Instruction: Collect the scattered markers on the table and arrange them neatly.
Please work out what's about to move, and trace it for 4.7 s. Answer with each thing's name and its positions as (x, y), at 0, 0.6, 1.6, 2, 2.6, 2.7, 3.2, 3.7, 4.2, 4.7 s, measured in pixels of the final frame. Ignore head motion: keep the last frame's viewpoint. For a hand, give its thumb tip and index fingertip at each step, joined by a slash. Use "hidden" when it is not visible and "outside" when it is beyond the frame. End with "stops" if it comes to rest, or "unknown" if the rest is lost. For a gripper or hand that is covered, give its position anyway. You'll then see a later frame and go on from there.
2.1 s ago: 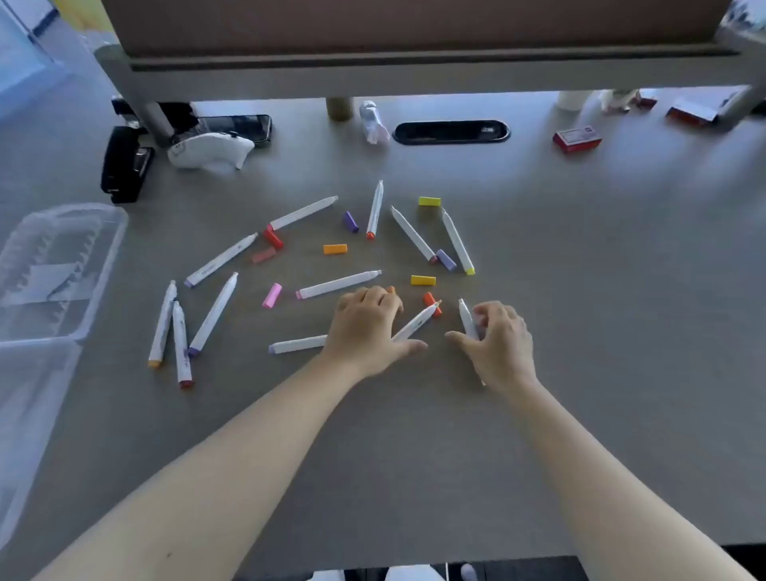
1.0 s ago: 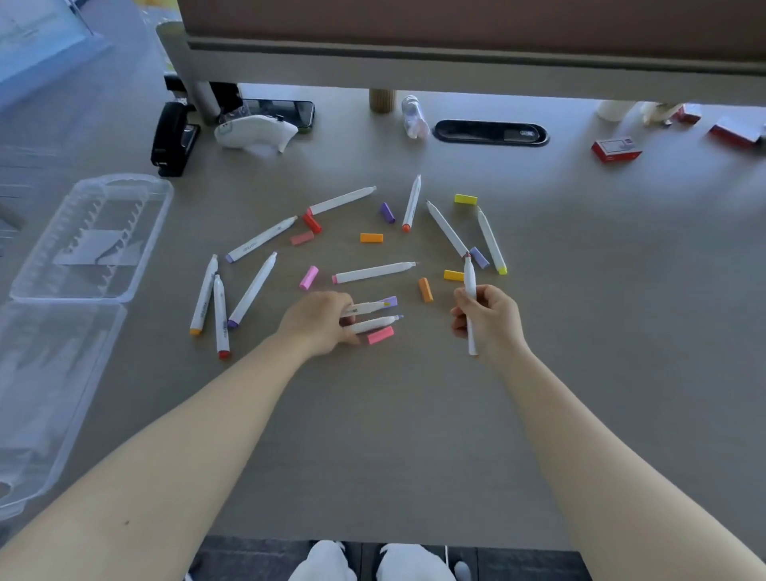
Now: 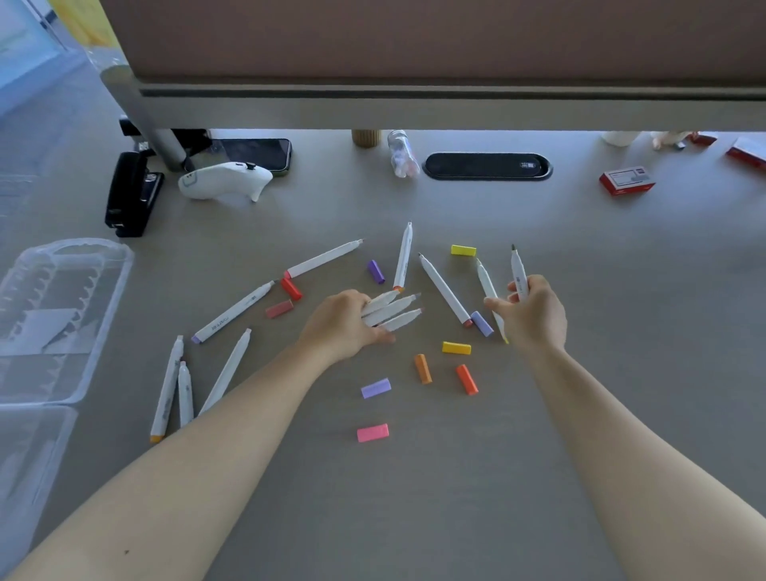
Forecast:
bunch of white markers: (385, 310) (378, 264) (416, 238) (382, 245) (211, 327) (223, 331) (209, 326) (100, 403) (146, 371) (152, 346)
bunch of white markers: (519, 278) (481, 255) (499, 248) (474, 249) (347, 295) (340, 297) (323, 311) (242, 353) (249, 359) (262, 321)
white marker with pink end: (377, 310) (377, 293) hidden hidden hidden hidden hidden hidden hidden hidden
white marker with yellow end: (491, 297) (475, 260) (504, 245) (481, 237) (354, 295) (348, 298) (333, 311) (249, 347) (262, 358) (277, 312)
white marker with rose end: (445, 290) (445, 290) (496, 261) (469, 258) (340, 300) (332, 305) (315, 315) hidden hidden hidden
white marker with red-orange end: (403, 256) (403, 256) (421, 246) (394, 247) hidden hidden hidden hidden hidden hidden
white marker with purple end: (226, 371) (226, 371) (226, 371) (226, 371) (226, 371) (226, 371) (220, 364) (117, 415) (153, 403) (153, 364)
white marker with red end: (186, 394) (186, 394) (186, 394) (186, 394) (186, 394) (186, 394) (186, 394) (186, 394) (226, 370) (255, 329)
white marker with orange end: (168, 388) (168, 388) (168, 388) (168, 388) (168, 388) (168, 388) (168, 388) (168, 388) (168, 388) (162, 354)
left hand: (395, 330)/(368, 326) (402, 282)/(391, 287) (423, 264)/(403, 252) (403, 259)/(398, 254) (247, 348)/(223, 334) (246, 358)/(221, 343) (235, 340)/(220, 336) (147, 395)/(109, 404) (187, 381)/(151, 379) (174, 363)/(158, 352)
right hand: (490, 294)/(509, 289) (478, 280)/(481, 278) (483, 262)/(490, 256) (454, 261)/(464, 255) (315, 298)/(325, 297) (310, 304)/(318, 302) (295, 315)/(298, 315) (218, 383)/(241, 366) (222, 372)/(215, 363) (232, 332)/(232, 321)

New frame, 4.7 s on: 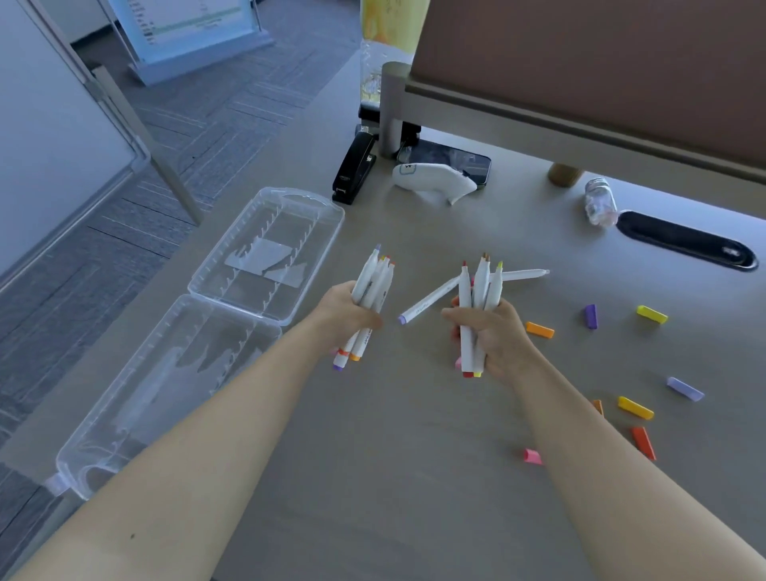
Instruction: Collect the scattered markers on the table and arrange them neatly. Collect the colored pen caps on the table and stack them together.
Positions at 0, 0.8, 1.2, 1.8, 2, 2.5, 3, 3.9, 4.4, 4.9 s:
bunch of white markers: (367, 302) (432, 273) (425, 269) (427, 261) (452, 250) (705, 291) (745, 323) (721, 329) stops
bunch of white markers: (478, 315) (539, 283) (513, 285) (512, 265) (547, 254) outside outside outside outside outside
white marker with yellow end: (491, 311) hidden hidden hidden hidden hidden hidden hidden hidden outside
white marker with red-orange end: hidden hidden hidden (422, 256) (447, 248) hidden hidden (707, 322) stops
white marker with purple end: (358, 317) hidden hidden hidden hidden hidden hidden (731, 344) stops
white marker with red end: (466, 320) (536, 285) hidden hidden hidden hidden hidden hidden hidden hidden
white marker with lavender end: (430, 300) (427, 292) (429, 281) (440, 265) (464, 257) (713, 296) (753, 330) hidden hidden hidden
white marker with dusty pink end: (518, 276) (518, 276) (496, 293) (496, 261) (530, 250) outside outside (750, 336) (750, 336) hidden
left hand: (375, 323)/(373, 309) (425, 294)/(419, 284) (431, 284)/(426, 273) (445, 274)/(440, 267) (473, 265)/(465, 262) (726, 303)/(708, 292) outside/(736, 320) (713, 312)/(686, 282) (708, 302)/(684, 266) (604, 331)/(585, 278)
right hand: (441, 314)/(453, 305) (517, 283)/(519, 275) (497, 282)/(497, 281) (487, 264)/(496, 259) (515, 253)/(528, 247) (762, 318)/outside outside outside outside (655, 312)/(661, 285)

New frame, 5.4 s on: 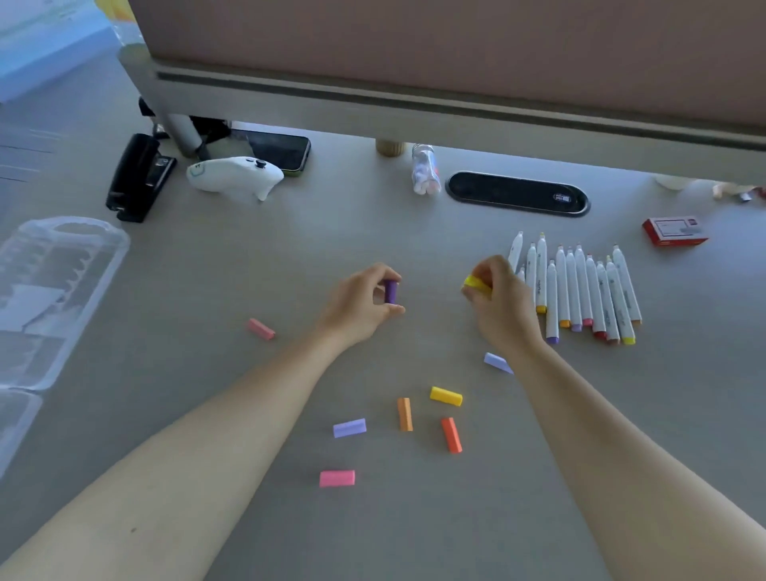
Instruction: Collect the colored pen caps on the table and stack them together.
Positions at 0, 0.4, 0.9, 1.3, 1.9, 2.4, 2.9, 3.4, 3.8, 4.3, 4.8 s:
dark purple cap: (391, 292) (391, 322) (391, 362) (356, 381) hidden hidden hidden hidden hidden hidden hidden
pale periwinkle cap: (498, 363) (498, 363) (491, 380) (490, 393) (487, 414) (485, 432) hidden hidden hidden hidden hidden
brownish orange cap: (405, 413) (405, 413) (407, 413) (381, 384) hidden hidden hidden hidden hidden hidden hidden
golden yellow cap: (446, 395) (446, 395) (446, 395) (446, 395) (447, 387) (468, 415) (455, 426) (412, 400) (376, 344) (368, 330) (346, 338)
lavender cap: (349, 428) (349, 428) (349, 428) (349, 428) (349, 428) (359, 423) (326, 451) (288, 431) (247, 379) (257, 367) (229, 334)
red-orange cap: (451, 435) (451, 435) (451, 435) (451, 435) (451, 435) (451, 435) (436, 428) (403, 393) (369, 341) (362, 324) (339, 333)
rose pink cap: (337, 478) (337, 478) (337, 478) (337, 478) (337, 478) (337, 478) (337, 478) (298, 427) hidden hidden hidden
light pink cap: (263, 379) (263, 379) (263, 379) (263, 379) (263, 379) (263, 379) (263, 379) (263, 379) (266, 374) (272, 367) (238, 327)
bright orange cap: (349, 330) (349, 330) (349, 330) (349, 330) (349, 330) (349, 330) (349, 330) (349, 330) (349, 330) (346, 327) (333, 330)
left hand: (397, 307)/(395, 283) (407, 384)/(415, 346) (410, 417)/(414, 390) (385, 380)/(379, 384) (372, 436)/(349, 400) (370, 426)/(353, 420) (353, 491)/(330, 451) (298, 429)/(290, 448) (273, 370)/(247, 370) (277, 364)/(254, 365) (256, 340)/(244, 321)
right hand: (470, 282)/(469, 269) (487, 360)/(493, 328) (477, 371)/(488, 373) (481, 377)/(456, 362) (437, 385)/(448, 384) (455, 414)/(455, 401) (426, 426)/(453, 423) (396, 395)/(397, 400) (342, 343)/(353, 319) (340, 323)/(356, 325) (316, 342)/(325, 327)

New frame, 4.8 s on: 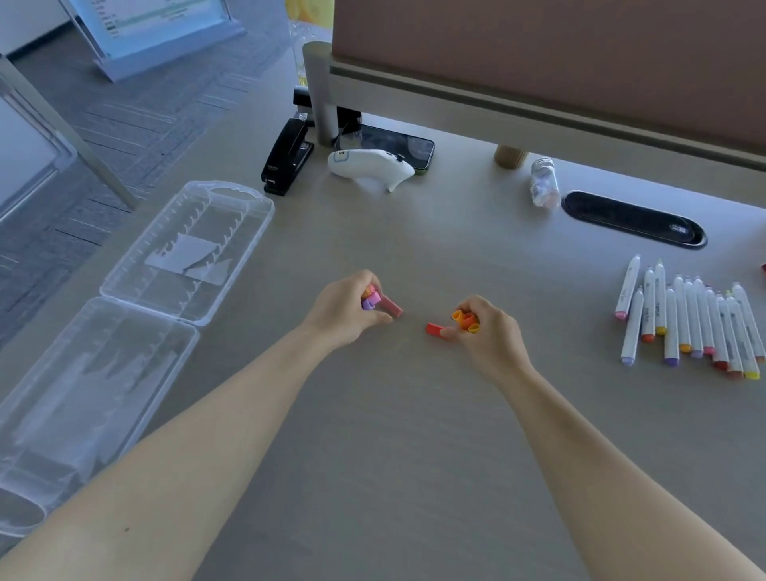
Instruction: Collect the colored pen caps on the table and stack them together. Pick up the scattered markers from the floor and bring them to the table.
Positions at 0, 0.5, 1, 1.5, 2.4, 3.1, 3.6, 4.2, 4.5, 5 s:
golden yellow cap: (472, 326) (467, 332) (610, 372) (660, 410) hidden hidden hidden hidden hidden hidden
lavender cap: (367, 304) (378, 309) (503, 339) (597, 380) (590, 392) hidden hidden hidden hidden hidden
red-orange cap: (467, 320) hidden hidden hidden (654, 415) hidden hidden hidden hidden hidden
light pink cap: (373, 300) (385, 305) (512, 334) (606, 374) (608, 371) hidden hidden hidden hidden hidden
bright orange cap: (460, 316) (456, 322) (603, 352) (650, 392) (658, 389) hidden hidden hidden hidden hidden
red cap: (438, 331) (439, 325) (586, 348) (635, 391) (644, 395) hidden hidden hidden hidden hidden
dusty pink cap: (390, 307) (392, 314) (518, 340) (610, 386) (615, 385) hidden hidden hidden hidden hidden
left hand: (389, 314)/(381, 295) (396, 316)/(385, 306) (524, 345)/(515, 334) (611, 394)/(606, 363) (601, 413)/(588, 327) (360, 344)/(333, 281) outside outside outside outside
right hand: (441, 325)/(448, 313) (438, 326)/(445, 319) (581, 350)/(589, 349) (642, 395)/(643, 381) (616, 414)/(677, 353) (471, 313)/(469, 280) outside outside outside (108, 553)/(113, 535)

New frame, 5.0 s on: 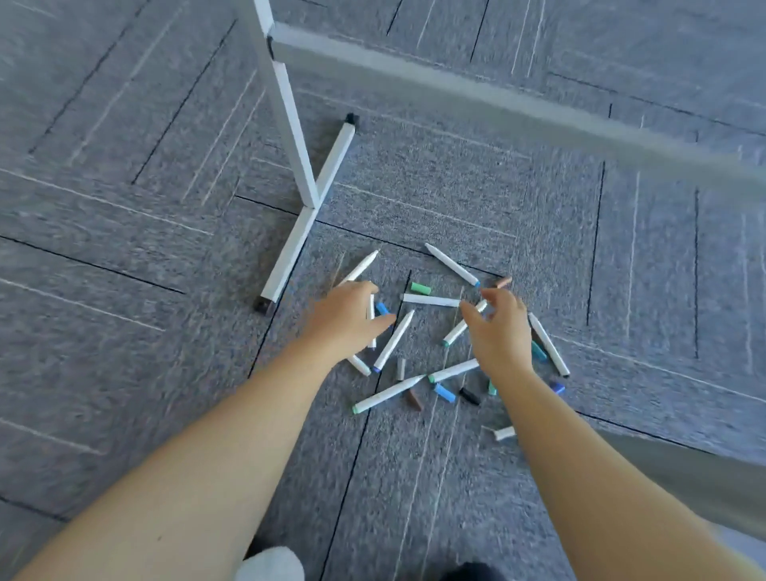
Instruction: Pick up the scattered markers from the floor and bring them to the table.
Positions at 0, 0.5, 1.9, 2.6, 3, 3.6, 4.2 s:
bunch of white cool-color markers: (393, 340) (393, 340) (465, 375) (478, 314) (481, 315) (473, 322) (321, 320)
bunch of white cool-color markers: (455, 370) (455, 370) (534, 406) (541, 352) (544, 334) (518, 321) (425, 302)
white marker with teal end: (462, 326) (462, 326) (462, 326) (473, 316) (473, 313) (467, 321) hidden
white marker with blue end: (521, 334) (521, 334) (521, 334) (521, 334) (521, 334) (510, 317) hidden
left hand: (394, 313)/(377, 286) (418, 342)/(393, 319) (456, 375)/(440, 377) (471, 317)/(457, 310) (474, 331)/(451, 310) (466, 333)/(467, 326) (345, 325)/(326, 331)
right hand: (462, 300)/(478, 291) (456, 354)/(482, 365) (520, 409)/(539, 409) (531, 354)/(533, 351) (521, 337)/(540, 346) (508, 339)/(516, 332) (400, 315)/(415, 316)

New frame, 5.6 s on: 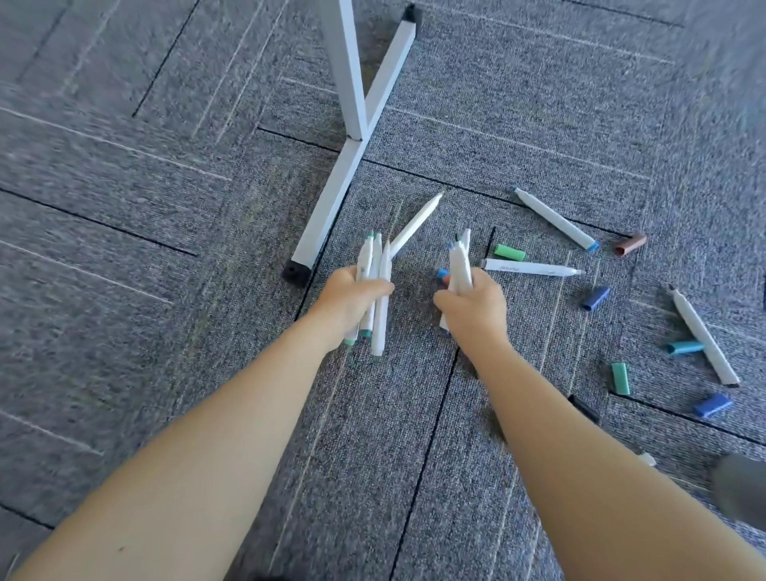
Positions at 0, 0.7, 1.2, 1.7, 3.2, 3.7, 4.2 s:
bunch of white cool-color markers: (371, 291) (418, 213) (428, 247) (498, 241) (490, 228) (444, 243) (445, 192)
bunch of white cool-color markers: (460, 273) (559, 262) (539, 256) (631, 277) (589, 209) (546, 208) (576, 191)
white marker with brown end: (414, 225) (427, 215) (444, 248) (515, 235) (507, 219) (457, 233) (469, 180)
white marker with gray end: (533, 268) (533, 268) (507, 284) hidden hidden hidden hidden
white marker with dark end: (704, 337) (704, 337) (704, 337) (704, 337) (601, 205) hidden hidden
white marker with sky blue end: (557, 220) (557, 220) (557, 220) (557, 220) (557, 220) (531, 208) (544, 173)
left hand: (392, 283)/(389, 285) (430, 236)/(401, 214) (456, 258)/(434, 238) (527, 252)/(517, 241) (523, 230)/(510, 218) (474, 243)/(459, 232) (489, 199)/(478, 184)
right hand: (437, 295)/(446, 290) (521, 263)/(535, 267) (517, 260)/(526, 267) (594, 272)/(618, 262) (587, 233)/(592, 212) (556, 227)/(566, 211) (522, 202)/(544, 179)

